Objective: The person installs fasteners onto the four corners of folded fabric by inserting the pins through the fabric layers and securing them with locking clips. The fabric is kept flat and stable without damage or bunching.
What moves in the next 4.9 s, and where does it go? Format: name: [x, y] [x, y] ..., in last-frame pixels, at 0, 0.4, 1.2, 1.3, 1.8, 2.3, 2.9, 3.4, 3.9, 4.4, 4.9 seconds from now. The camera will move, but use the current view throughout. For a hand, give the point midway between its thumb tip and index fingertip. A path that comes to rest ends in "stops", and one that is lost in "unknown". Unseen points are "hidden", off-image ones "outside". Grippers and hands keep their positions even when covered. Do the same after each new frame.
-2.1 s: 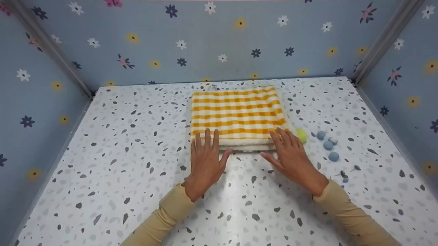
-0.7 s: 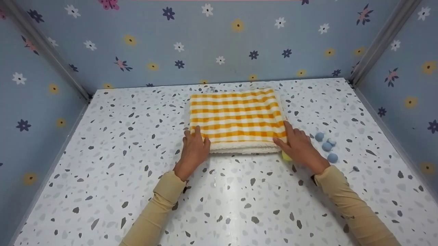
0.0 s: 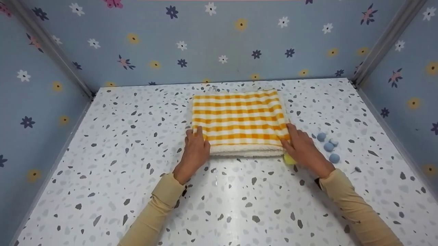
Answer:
yellow checkered folded fabric with pom-poms: [240, 122] [240, 126] [241, 134] [242, 136] [243, 143] stops
left hand: [199, 130] [199, 134] [200, 142] [200, 143] [202, 151] [202, 154] [206, 151] [223, 147] [240, 148] [262, 151] [279, 161]
right hand: [279, 129] [280, 133] [282, 141] [283, 142] [288, 149] [288, 151] [289, 149] [305, 147] [318, 151] [329, 160] [331, 168]

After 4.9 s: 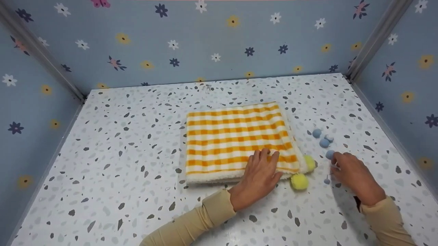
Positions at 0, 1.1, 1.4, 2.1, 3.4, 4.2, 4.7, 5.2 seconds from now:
blue-headed fastener pin: hidden [333, 169] [333, 170] [328, 166] [307, 156] [294, 150] [286, 152] [279, 153]
left hand: [275, 160] [275, 161] [278, 160] [279, 153] [269, 150] [267, 145] stops
right hand: [327, 165] [327, 169] [326, 171] [320, 165] [300, 154] [289, 149] [282, 152] [274, 155]

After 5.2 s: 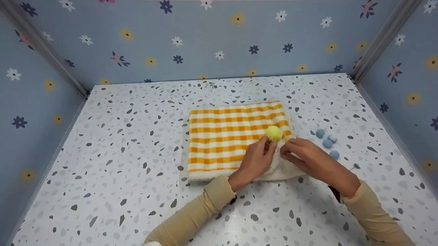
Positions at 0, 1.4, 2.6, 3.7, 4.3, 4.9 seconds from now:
left hand: [270, 143] [273, 144] [275, 147] [279, 151] stops
right hand: [277, 154] [274, 150] [278, 145] [296, 140] [309, 137] [322, 151]

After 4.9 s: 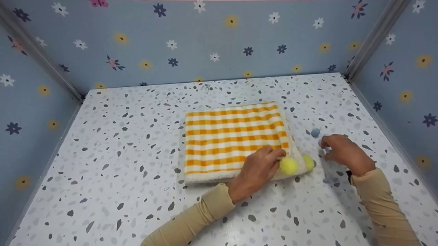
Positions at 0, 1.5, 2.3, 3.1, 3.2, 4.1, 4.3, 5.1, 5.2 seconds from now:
round blue locking clip: [327, 152] [319, 146] [293, 138] [285, 145] stops
right hand: [318, 151] [309, 145] [287, 138] [279, 145] stops

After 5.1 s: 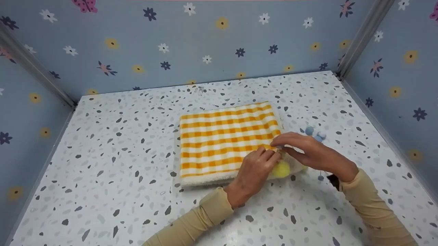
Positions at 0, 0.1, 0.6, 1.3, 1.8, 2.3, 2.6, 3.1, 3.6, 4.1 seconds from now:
left hand: [274, 153] [274, 153] [274, 153] [275, 153] [271, 150] [267, 145] [258, 140] [244, 127] [228, 118] [214, 117]
right hand: [273, 146] [273, 146] [274, 146] [273, 146] [270, 151] [275, 145] [270, 140] [254, 125] [234, 113] [218, 114]

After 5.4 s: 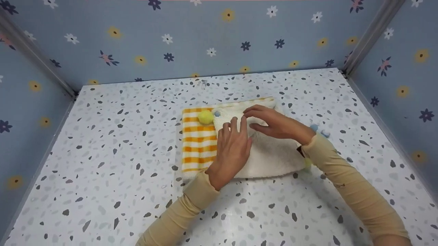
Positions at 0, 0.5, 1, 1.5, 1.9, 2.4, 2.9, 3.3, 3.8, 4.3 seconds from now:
blue-headed fastener pin: [323, 176] [323, 176] [323, 176] [323, 176] [323, 176] [323, 173] [317, 163] [313, 159] [305, 150] [293, 143]
left hand: [242, 125] [263, 138] [279, 156] [280, 168] [275, 159] [274, 148] [274, 143] [270, 143] [269, 138] [265, 133]
right hand: [242, 120] [264, 130] [282, 139] [296, 143] [309, 149] [314, 173] [311, 166] [307, 162] [300, 151] [289, 146]

